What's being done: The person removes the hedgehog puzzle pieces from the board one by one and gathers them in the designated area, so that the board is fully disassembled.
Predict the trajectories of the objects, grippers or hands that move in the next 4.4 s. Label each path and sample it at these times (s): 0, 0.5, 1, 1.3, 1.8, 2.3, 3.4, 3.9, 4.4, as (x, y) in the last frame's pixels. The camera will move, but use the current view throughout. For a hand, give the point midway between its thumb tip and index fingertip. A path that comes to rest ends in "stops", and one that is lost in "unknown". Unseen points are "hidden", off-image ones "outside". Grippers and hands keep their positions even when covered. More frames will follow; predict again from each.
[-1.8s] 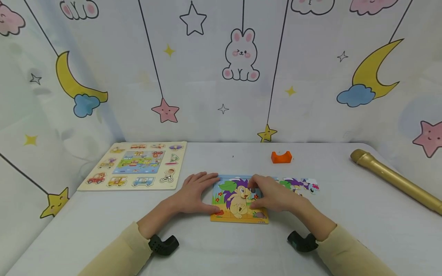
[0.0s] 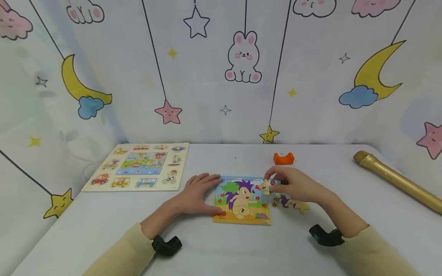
puzzle piece with hedgehog snout and red flower: (267, 187) (302, 194) (322, 201) (321, 203) (319, 203) (319, 203) hidden (322, 204) (322, 204)
right hand: (269, 186) (301, 190) (319, 198) (318, 199) (317, 200) (317, 199) (252, 190) (229, 203) (226, 207)

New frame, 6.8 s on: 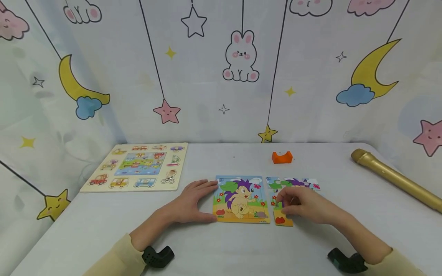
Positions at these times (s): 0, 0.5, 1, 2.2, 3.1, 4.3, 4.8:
puzzle piece with hedgehog belly and feet: (240, 212) (240, 212) (240, 212) (241, 211) (241, 209) (297, 214) (304, 220)
right hand: (281, 209) (280, 211) (280, 214) (244, 209) (244, 208) (301, 209) (308, 215)

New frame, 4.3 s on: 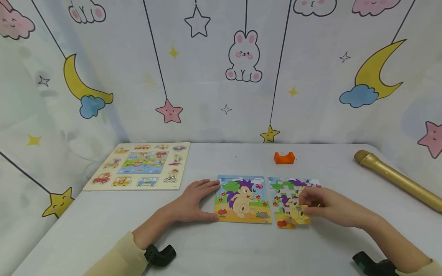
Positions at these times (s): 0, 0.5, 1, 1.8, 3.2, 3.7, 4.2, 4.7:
puzzle piece with hedgehog belly and feet: (299, 215) (306, 221) stops
corner puzzle piece with gray stone: (262, 214) (262, 214) (262, 214) (262, 214) (261, 212) (261, 211) (275, 203) (313, 213)
right hand: (303, 210) (311, 216) (311, 218) (268, 201) (257, 206) (256, 205) (275, 197) (311, 206)

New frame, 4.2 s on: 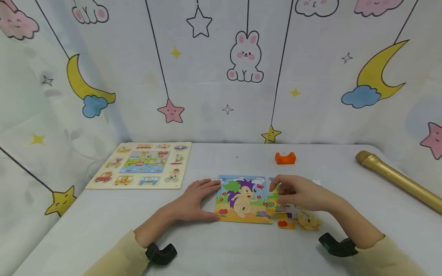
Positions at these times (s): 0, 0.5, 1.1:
corner puzzle piece with gray stone: (276, 203) (314, 214) hidden
right hand: (275, 198) (312, 207) unknown

